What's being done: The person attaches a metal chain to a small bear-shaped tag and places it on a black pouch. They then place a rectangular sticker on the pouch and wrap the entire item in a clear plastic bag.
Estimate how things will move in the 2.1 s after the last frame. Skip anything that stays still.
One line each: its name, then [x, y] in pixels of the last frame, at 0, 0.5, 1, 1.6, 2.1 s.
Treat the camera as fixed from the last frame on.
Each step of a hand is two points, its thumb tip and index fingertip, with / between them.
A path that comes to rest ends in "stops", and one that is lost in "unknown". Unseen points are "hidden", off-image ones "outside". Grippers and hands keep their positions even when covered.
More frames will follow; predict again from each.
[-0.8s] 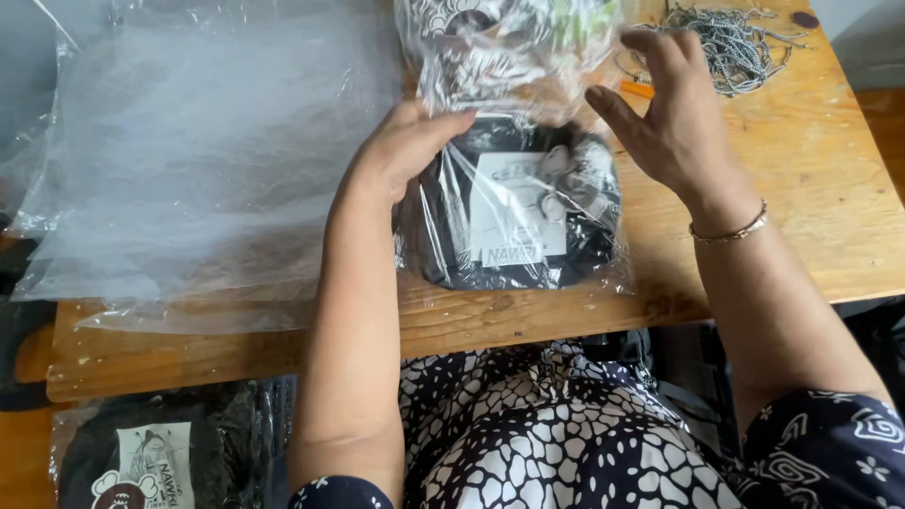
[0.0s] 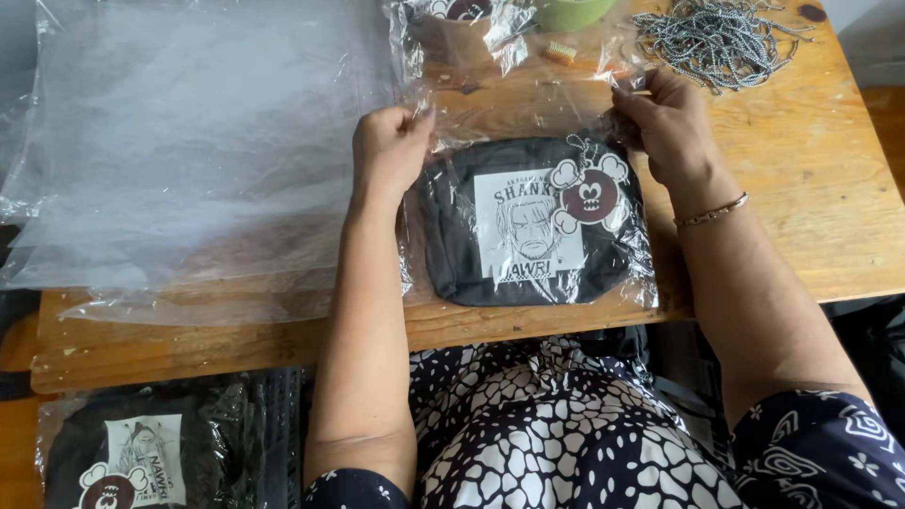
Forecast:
left hand: [432, 111]/[424, 142] [513, 151]/[492, 108] [464, 123]/[424, 115] [421, 120]/[413, 145] [428, 104]/[415, 115]
right hand: [615, 92]/[621, 90] [515, 177]/[523, 107] [578, 119]/[590, 99] [615, 101]/[645, 100] [628, 84]/[630, 99]

